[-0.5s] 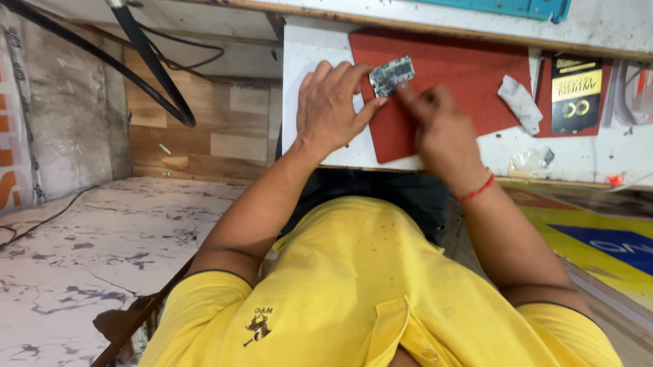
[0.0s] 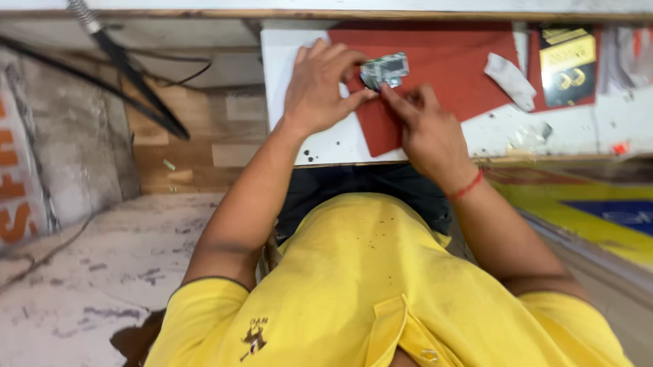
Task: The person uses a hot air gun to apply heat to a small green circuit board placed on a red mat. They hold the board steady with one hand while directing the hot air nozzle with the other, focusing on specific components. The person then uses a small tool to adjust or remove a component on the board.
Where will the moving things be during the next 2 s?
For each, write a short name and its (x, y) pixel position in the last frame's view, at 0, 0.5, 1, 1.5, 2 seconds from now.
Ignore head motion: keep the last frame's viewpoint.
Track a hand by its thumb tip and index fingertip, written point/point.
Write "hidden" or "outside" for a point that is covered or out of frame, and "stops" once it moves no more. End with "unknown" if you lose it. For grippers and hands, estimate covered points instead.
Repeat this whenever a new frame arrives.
small dark brush: (382, 85) (394, 79) (396, 61) (395, 77) (379, 81)
right hand: (416, 112)/(393, 83) (420, 110)/(395, 78) (413, 97)/(392, 71) (424, 109)/(400, 78) (415, 102)/(391, 71)

